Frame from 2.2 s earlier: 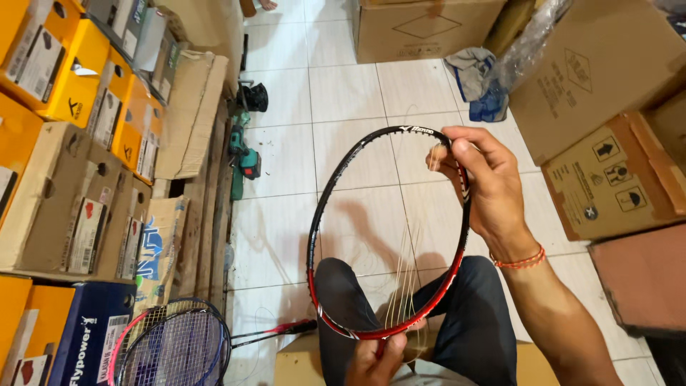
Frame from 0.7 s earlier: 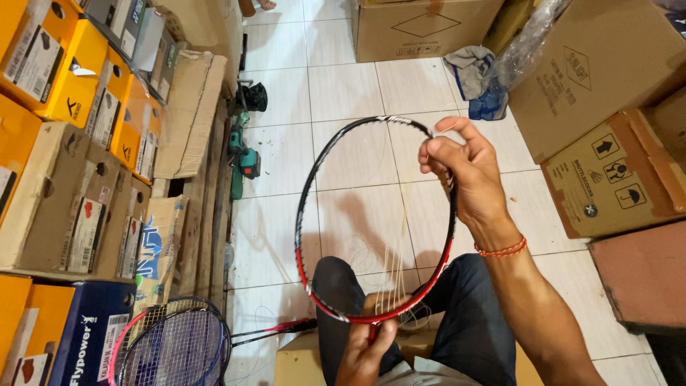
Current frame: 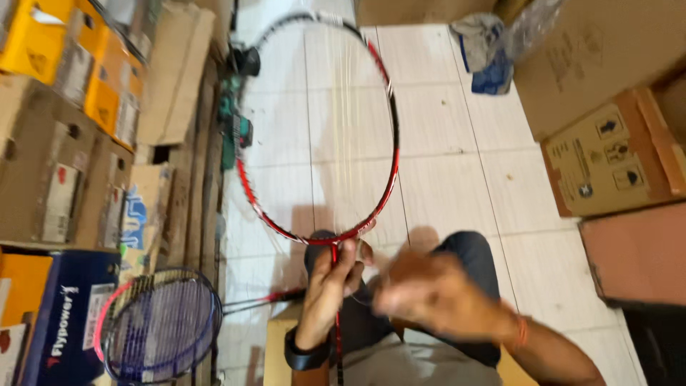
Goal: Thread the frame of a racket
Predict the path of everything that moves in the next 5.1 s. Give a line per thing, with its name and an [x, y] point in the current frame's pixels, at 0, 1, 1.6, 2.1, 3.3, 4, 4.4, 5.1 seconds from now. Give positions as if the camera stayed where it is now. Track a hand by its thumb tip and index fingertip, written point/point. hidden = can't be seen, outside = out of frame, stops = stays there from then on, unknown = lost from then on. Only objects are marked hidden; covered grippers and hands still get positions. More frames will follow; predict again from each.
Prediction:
red and black badminton racket: [318, 134] [336, 131] [330, 134] [346, 121] [264, 126] [233, 117] [306, 114] [257, 127]
pale yellow racket string: [347, 145] [370, 151] [362, 150] [362, 126] [316, 139] [284, 148] [337, 136] [296, 140]
left hand: [351, 240]/[371, 265] [373, 265]/[392, 251] [365, 258]/[389, 251] [362, 253]/[386, 262] [318, 244]/[344, 231] [308, 247]/[333, 233] [341, 241]/[366, 235] [319, 242]/[340, 233]
right hand: [393, 292]/[380, 296] [392, 226]/[389, 221] [398, 240]/[381, 228] [460, 236]/[461, 241] [405, 227]/[410, 235] [417, 217]/[427, 232] [394, 218]/[384, 228] [375, 233]/[400, 249]

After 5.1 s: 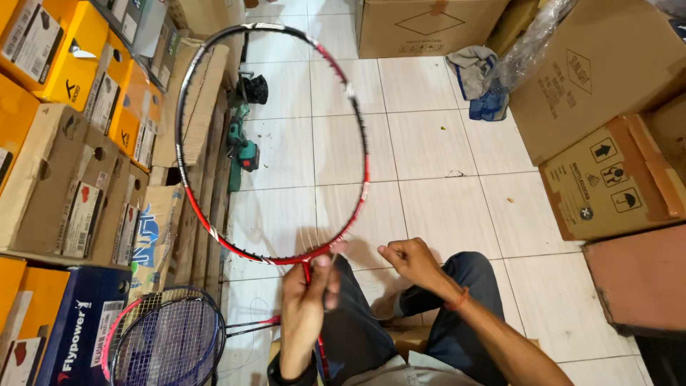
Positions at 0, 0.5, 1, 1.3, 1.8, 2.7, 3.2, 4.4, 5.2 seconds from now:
red and black badminton racket: [272, 148] [388, 211] [395, 233] [394, 257] [367, 262] [361, 237] [383, 253] [346, 139] [359, 142]
pale yellow racket string: [305, 161] [409, 227] [404, 247] [410, 269] [394, 279] [382, 251] [400, 265] [369, 150] [382, 147]
left hand: [328, 256]/[348, 248] [392, 307]/[414, 304] [390, 326]/[393, 337] [384, 352]/[379, 371] [364, 357]/[370, 364] [369, 329]/[385, 328] [382, 345]/[390, 347] [366, 251]/[370, 272] [401, 258]/[381, 279]
right hand: [380, 250]/[405, 265] [434, 109]/[407, 132] [426, 108]/[422, 119] [443, 82]/[446, 89] [459, 85]/[455, 94] [445, 128]/[439, 111] [402, 161]/[441, 167] [398, 251]/[411, 279] [405, 264]/[390, 244]

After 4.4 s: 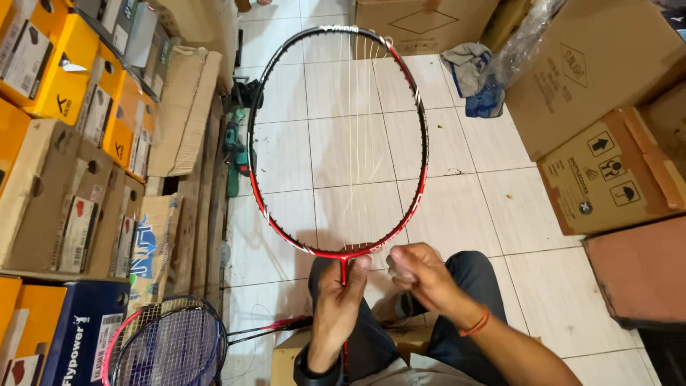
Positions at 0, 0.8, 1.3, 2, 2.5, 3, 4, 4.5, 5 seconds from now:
red and black badminton racket: [338, 146] [351, 148] [358, 156] [339, 153] [335, 148] [347, 157] [359, 231] stops
pale yellow racket string: [362, 155] [374, 152] [378, 157] [363, 158] [360, 161] [370, 168] [394, 237] stops
left hand: [362, 258]/[367, 278] [398, 264]/[378, 286] [398, 263]/[396, 270] [378, 266]/[384, 270] [374, 271]/[389, 260] [383, 280]/[397, 269] [385, 333]/[394, 330] stops
right hand: [394, 256]/[408, 284] [402, 269]/[387, 249] [393, 284]/[383, 231] [408, 262]/[406, 267] [408, 257]/[407, 263] [407, 253]/[396, 244] [423, 189]/[427, 189] stops

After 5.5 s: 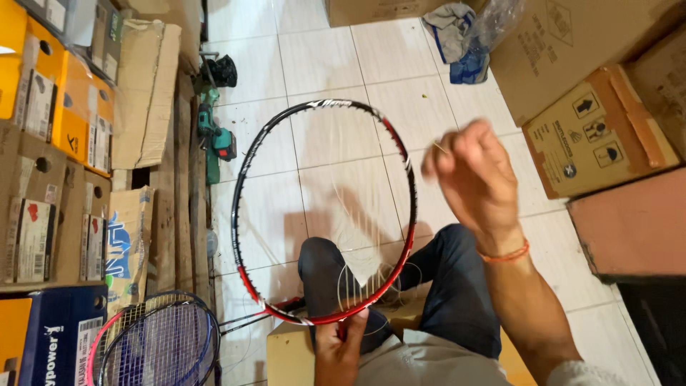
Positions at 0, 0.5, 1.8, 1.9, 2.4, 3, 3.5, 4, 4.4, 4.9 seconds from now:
red and black badminton racket: [325, 212] [328, 214] [310, 156] [306, 150] [316, 143] [303, 148] [298, 135] [164, 147] [246, 144] [226, 152]
pale yellow racket string: [362, 220] [368, 218] [337, 160] [332, 154] [355, 161] [345, 165] [325, 153] [252, 156] [302, 159] [289, 149]
left hand: [362, 312]/[361, 300] [364, 315]/[367, 304] [352, 255]/[376, 254] [352, 256]/[372, 261] [364, 274]/[387, 252] [357, 277]/[384, 252] [339, 266]/[371, 246] [280, 279]/[309, 250] [318, 264]/[348, 243] [304, 261]/[327, 250]
right hand: [464, 143]/[458, 146] [434, 121]/[448, 110] [396, 233]/[380, 232] [379, 284]/[371, 283] [387, 213]/[381, 211] [389, 223]/[377, 225] [461, 246]/[470, 247] [396, 221]/[409, 233] [369, 224]/[382, 248] [376, 231]/[377, 223]

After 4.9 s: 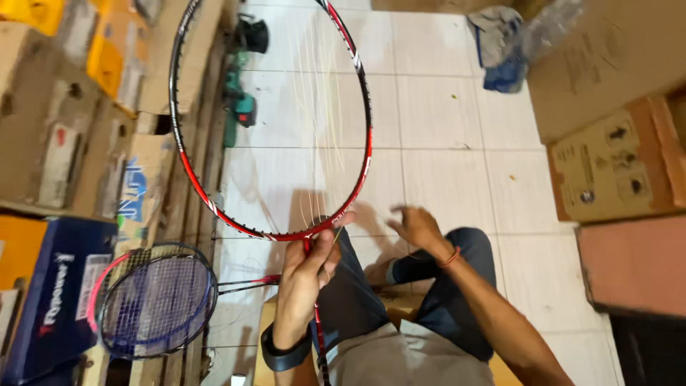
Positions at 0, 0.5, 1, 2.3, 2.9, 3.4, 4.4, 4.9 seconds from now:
red and black badminton racket: [271, 107] [304, 116] [315, 103] [326, 118] [333, 126] [337, 170] [356, 199] [360, 199]
pale yellow racket string: [319, 123] [351, 130] [353, 125] [373, 146] [380, 150] [393, 184] [417, 216] [416, 217]
left hand: [329, 233]/[351, 227] [350, 234]/[370, 222] [365, 242]/[363, 263] [369, 259]/[368, 248] [374, 268]/[370, 250] [370, 290]/[371, 276] [383, 303]/[397, 287] [386, 304]/[398, 288]
right hand: [391, 221]/[392, 214] [378, 224]/[398, 249] [351, 273]/[367, 283] [434, 236]/[429, 231] [423, 235]/[419, 227] [438, 193]/[438, 196] [456, 167]/[463, 177] [459, 151]/[459, 148]

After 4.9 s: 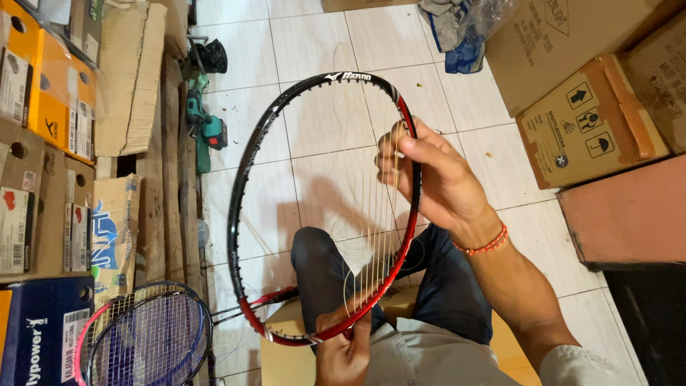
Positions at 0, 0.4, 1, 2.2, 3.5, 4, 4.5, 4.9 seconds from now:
red and black badminton racket: [324, 208] [293, 200] [308, 198] [300, 188] [325, 171] [289, 163] [211, 161] [59, 125]
pale yellow racket string: [373, 220] [341, 209] [357, 209] [349, 201] [358, 186] [331, 178] [265, 182] [181, 116]
left hand: [367, 307]/[377, 288] [347, 302]/[356, 284] [354, 306]/[360, 290] [348, 294]/[361, 276] [361, 291]/[371, 229] [325, 282]/[378, 248] [296, 270]/[315, 239] [239, 248]/[255, 221]
right hand: [400, 147]/[401, 145] [464, 157]/[451, 164] [427, 121]/[445, 104] [383, 222]/[382, 217] [403, 219]/[404, 219] [408, 223]/[404, 226] [395, 197]/[394, 192] [408, 198]/[406, 195]

